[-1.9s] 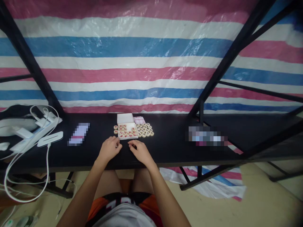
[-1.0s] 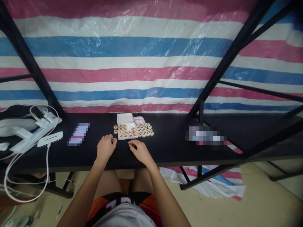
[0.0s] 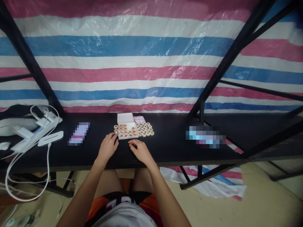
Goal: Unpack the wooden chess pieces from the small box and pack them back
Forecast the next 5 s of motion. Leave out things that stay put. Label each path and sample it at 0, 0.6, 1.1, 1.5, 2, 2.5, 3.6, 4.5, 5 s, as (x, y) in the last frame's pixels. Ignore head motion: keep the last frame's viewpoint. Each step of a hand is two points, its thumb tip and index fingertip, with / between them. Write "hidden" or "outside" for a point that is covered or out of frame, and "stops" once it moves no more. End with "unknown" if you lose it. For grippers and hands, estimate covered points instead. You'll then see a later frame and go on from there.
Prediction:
round wooden chess piece: (125, 126) (125, 126) (125, 126) (125, 126) (125, 126) (125, 126) (128, 127) (111, 130) (112, 129)
left hand: (117, 140)/(119, 134) (118, 140)/(119, 132) (118, 140)/(118, 131) (119, 139)/(119, 132) (119, 139)/(119, 132) (120, 140)/(122, 134) (127, 129)/(128, 128) (113, 130)/(114, 129) (113, 129)/(114, 128)
right hand: (131, 145)/(127, 144) (131, 145)/(127, 144) (131, 145)/(127, 144) (132, 145)/(127, 144) (131, 145)/(128, 144) (128, 140)/(125, 136) (131, 138)/(128, 137) stops

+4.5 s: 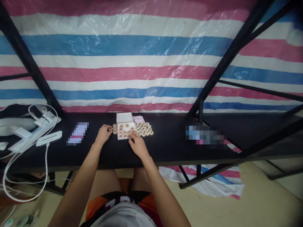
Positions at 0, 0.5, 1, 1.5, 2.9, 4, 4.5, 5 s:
left hand: (112, 130)/(113, 129) (112, 129)/(113, 128) (112, 129)/(113, 128) (112, 130)/(113, 129) (112, 129)/(114, 128) (124, 126)/(124, 126) (128, 126)/(126, 125) (129, 126)/(130, 126)

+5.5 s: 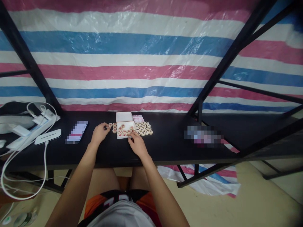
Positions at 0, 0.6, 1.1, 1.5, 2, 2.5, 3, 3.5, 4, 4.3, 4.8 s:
round wooden chess piece: (123, 126) (123, 126) (123, 126) (125, 125) (119, 122) (107, 133) (110, 131) hidden hidden hidden hidden
round wooden chess piece: (121, 129) (121, 129) (121, 129) (121, 129) (121, 129) (121, 129) (121, 129) (121, 129) (122, 128) (122, 127) (114, 126)
left hand: (110, 128)/(109, 128) (111, 129)/(112, 127) (124, 131)/(125, 131) (125, 126)/(125, 126) (121, 123)/(123, 122) (108, 134)/(109, 133) (110, 133)/(112, 133) (117, 132)/(119, 129) (122, 128)/(121, 130) (122, 128)/(122, 128) (117, 127)/(117, 125)

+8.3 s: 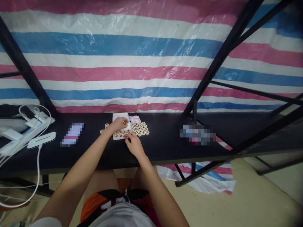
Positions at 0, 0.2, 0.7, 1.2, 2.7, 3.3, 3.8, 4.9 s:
round wooden chess piece: (125, 122) (108, 119) (100, 127) (103, 128) stops
round wooden chess piece: hidden hidden hidden hidden (126, 132) (129, 129) (128, 131) (103, 125)
left hand: (125, 125)/(128, 124) (111, 121)/(112, 118) (103, 127)/(104, 127) (102, 127)/(105, 126) (100, 124)/(104, 123) (129, 128)/(130, 129) (127, 133)/(128, 134) (103, 125)/(103, 126)

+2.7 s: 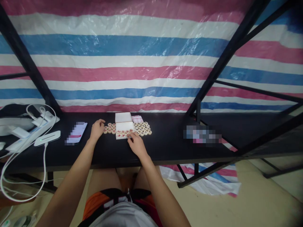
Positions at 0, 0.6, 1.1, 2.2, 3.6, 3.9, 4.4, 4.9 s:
round wooden chess piece: (129, 132) (132, 129) (130, 130) (106, 125) hidden (107, 124) stops
round wooden chess piece: (119, 132) (119, 132) (119, 132) (119, 132) (120, 127) (110, 131) (113, 136) (114, 135)
left hand: (103, 123)/(107, 122) (131, 127)/(133, 129) (130, 132)/(130, 134) (106, 124)/(106, 125) (120, 128)/(122, 126) (111, 133)/(113, 129) (114, 139)/(116, 139) (112, 138)/(116, 135)

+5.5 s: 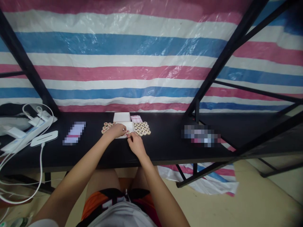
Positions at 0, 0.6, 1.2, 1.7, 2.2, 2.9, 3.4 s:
round wooden chess piece: (125, 131) (108, 132) stops
left hand: (126, 131)/(125, 132) (110, 133)/(110, 130) (106, 138)/(107, 136) (107, 138)/(108, 136) (109, 140)/(111, 140) (112, 141)/(114, 137) (112, 141)/(114, 137)

